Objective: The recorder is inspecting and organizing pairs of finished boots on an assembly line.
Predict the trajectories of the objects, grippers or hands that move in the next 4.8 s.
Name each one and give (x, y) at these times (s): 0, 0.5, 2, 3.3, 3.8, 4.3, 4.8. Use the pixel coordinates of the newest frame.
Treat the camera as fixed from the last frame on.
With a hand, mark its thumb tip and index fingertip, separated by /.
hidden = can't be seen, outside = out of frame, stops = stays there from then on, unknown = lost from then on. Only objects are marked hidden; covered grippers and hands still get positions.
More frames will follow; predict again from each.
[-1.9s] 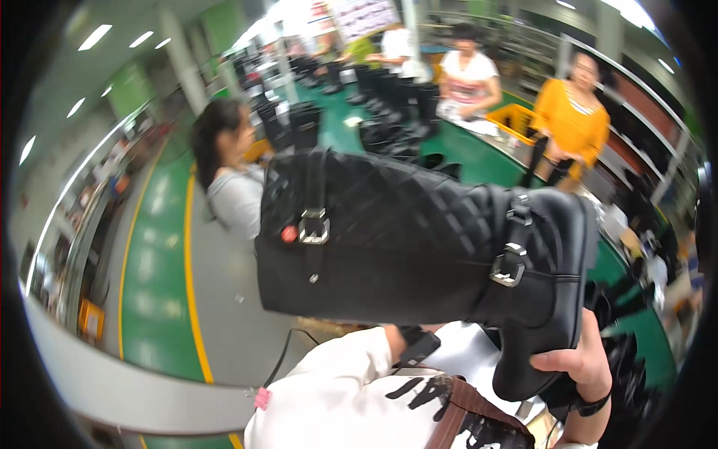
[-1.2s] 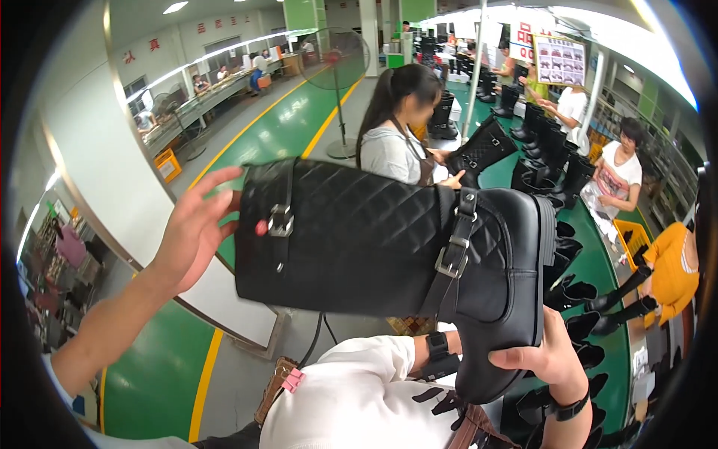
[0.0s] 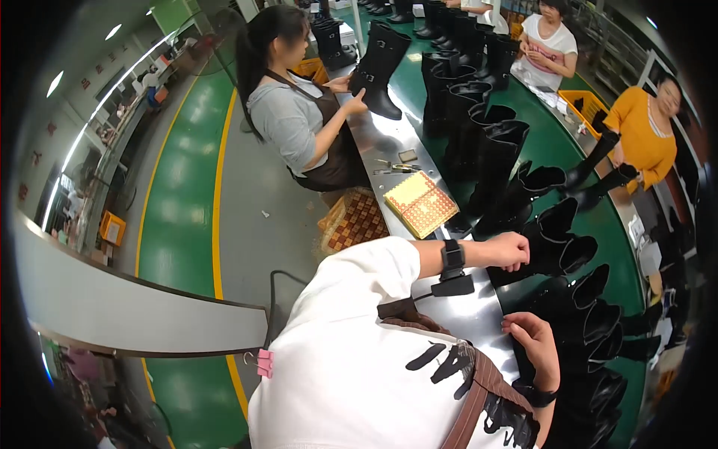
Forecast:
black quilted boot, left foot: hidden hidden hidden (599, 325) (567, 392) (521, 359) (525, 367)
black quilted boot, right foot: hidden hidden hidden (607, 233) (536, 385) (504, 391) (491, 421)
left hand: (526, 259)/(524, 263) (462, 200)/(458, 193) (471, 129)/(468, 114) (616, 148)/(621, 137) (483, 412)/(516, 411) (474, 355)/(507, 350) (475, 374)/(496, 373)
right hand: (511, 328)/(507, 320) (485, 340)/(481, 332) (435, 356)/(436, 362) (479, 309)/(575, 369) (481, 378)/(514, 408) (473, 406)/(478, 407) (441, 417)/(439, 420)

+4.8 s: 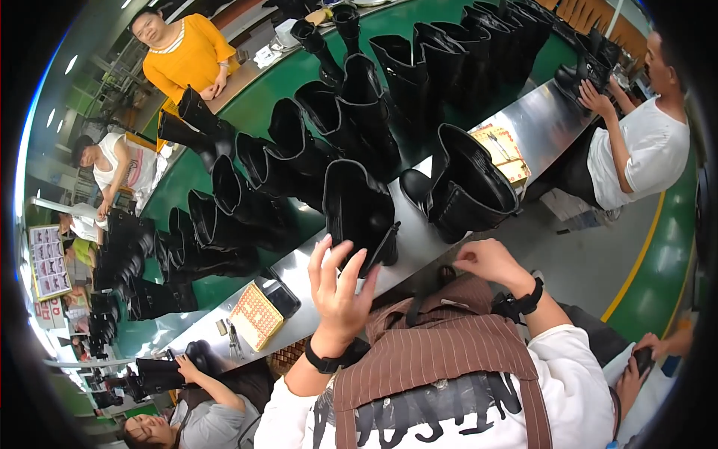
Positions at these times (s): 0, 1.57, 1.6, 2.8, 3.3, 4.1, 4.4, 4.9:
black quilted boot, left foot: (359, 213) (336, 246) (336, 247) (346, 238) (365, 219) (369, 211) stops
black quilted boot, right foot: (462, 189) (462, 189) (462, 189) (467, 184) (465, 184) (478, 168) (481, 186) (482, 177)
left hand: (376, 271)/(365, 254) (384, 269)/(370, 261) (385, 266)/(371, 259) (383, 269)/(367, 268) (355, 219)/(340, 216) (414, 205)/(401, 187) (445, 161)/(436, 140) (441, 232)/(431, 219)
right hand: (457, 264)/(463, 262) (380, 253)/(387, 262) (379, 253)/(386, 262) (475, 248)/(485, 234) (454, 238)/(456, 215) (516, 203)/(525, 167) (518, 230)/(517, 235) (494, 233)/(498, 201)

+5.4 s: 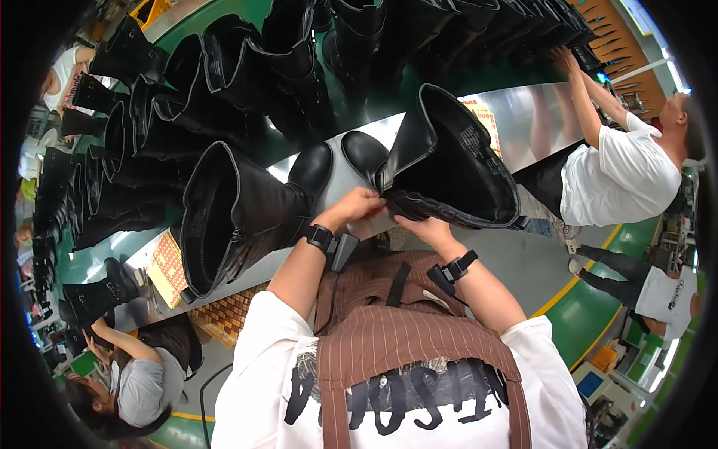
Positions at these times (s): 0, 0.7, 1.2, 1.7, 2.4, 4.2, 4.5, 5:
black quilted boot, left foot: (252, 211) (252, 211) (243, 211) (222, 244) (197, 249) hidden (33, 231) (70, 255)
black quilted boot, right foot: (438, 163) (430, 153) (450, 157) (445, 161) (458, 151) (32, 211) (71, 260) (46, 289)
left hand: (384, 202)/(383, 211) (369, 257)/(371, 259) (322, 245)/(308, 226) (289, 260)/(288, 228) (302, 249)/(301, 216) (99, 254)/(113, 211) (92, 264)/(101, 229) (101, 264)/(111, 239)
right hand: (397, 220)/(401, 203) (397, 215)/(404, 181) (392, 226)/(399, 196) (422, 219)/(394, 211) (409, 226)/(392, 192) (148, 241)/(179, 117) unknown

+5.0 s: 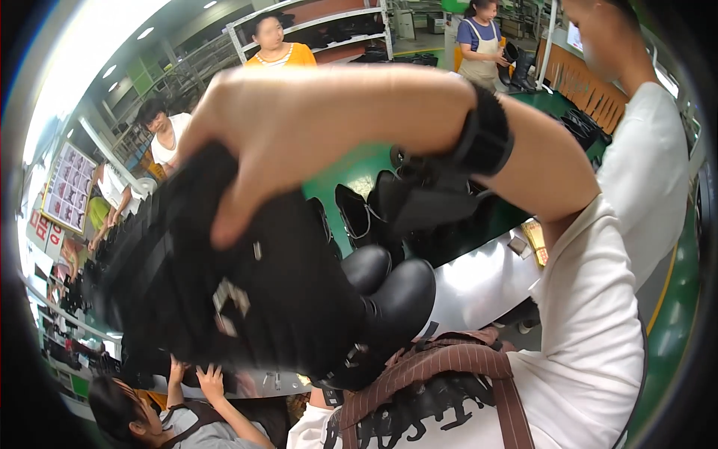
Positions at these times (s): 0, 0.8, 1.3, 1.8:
black quilted boot, left foot: (325, 275) (333, 145) hidden hidden
black quilted boot, right foot: (258, 292) (349, 137) hidden hidden
left hand: (303, 310)/(334, 289) (332, 340)/(343, 338) (369, 332)/(345, 327) (393, 328)/(367, 315)
right hand: (240, 253)/(197, 184) (330, 110)/(339, 103) unknown

